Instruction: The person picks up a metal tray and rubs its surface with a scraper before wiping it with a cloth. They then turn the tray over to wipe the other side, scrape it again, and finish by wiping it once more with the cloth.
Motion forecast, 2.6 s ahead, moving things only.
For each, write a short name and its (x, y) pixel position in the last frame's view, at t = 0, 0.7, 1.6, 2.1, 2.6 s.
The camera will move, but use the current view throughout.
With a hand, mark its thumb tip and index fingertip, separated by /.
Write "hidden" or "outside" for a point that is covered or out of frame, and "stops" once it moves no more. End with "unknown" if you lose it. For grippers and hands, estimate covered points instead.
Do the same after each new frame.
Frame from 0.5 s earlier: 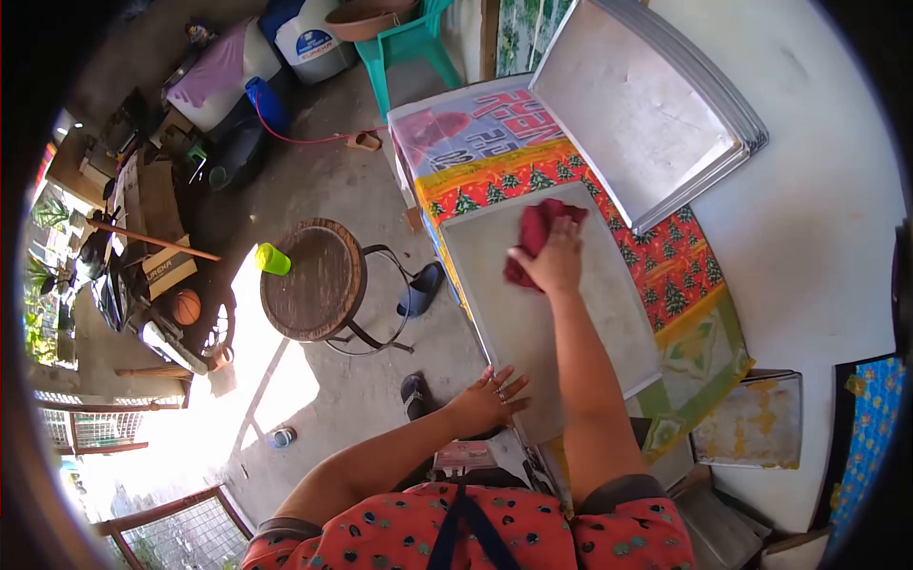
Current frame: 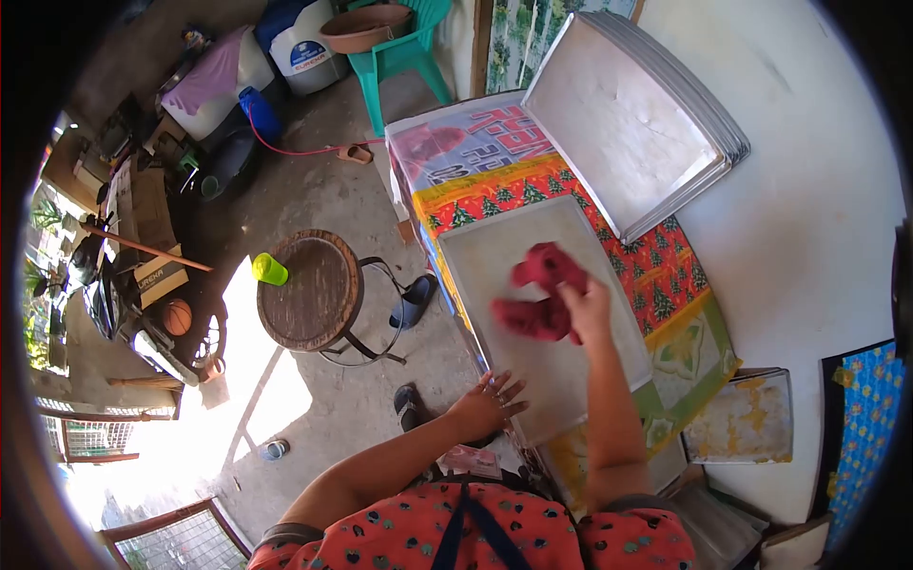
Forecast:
dark red cloth: (544, 292) (461, 294) (470, 423) (473, 407) (596, 402)
left hand: (507, 429)/(527, 403) (505, 425)/(521, 403) (506, 451)/(509, 424) (391, 541)/(393, 536) (461, 417)/(463, 419)
right hand: (561, 284)/(562, 269) (476, 285)/(466, 267) (489, 435)/(490, 405) (480, 431)/(487, 409) (602, 409)/(613, 387)

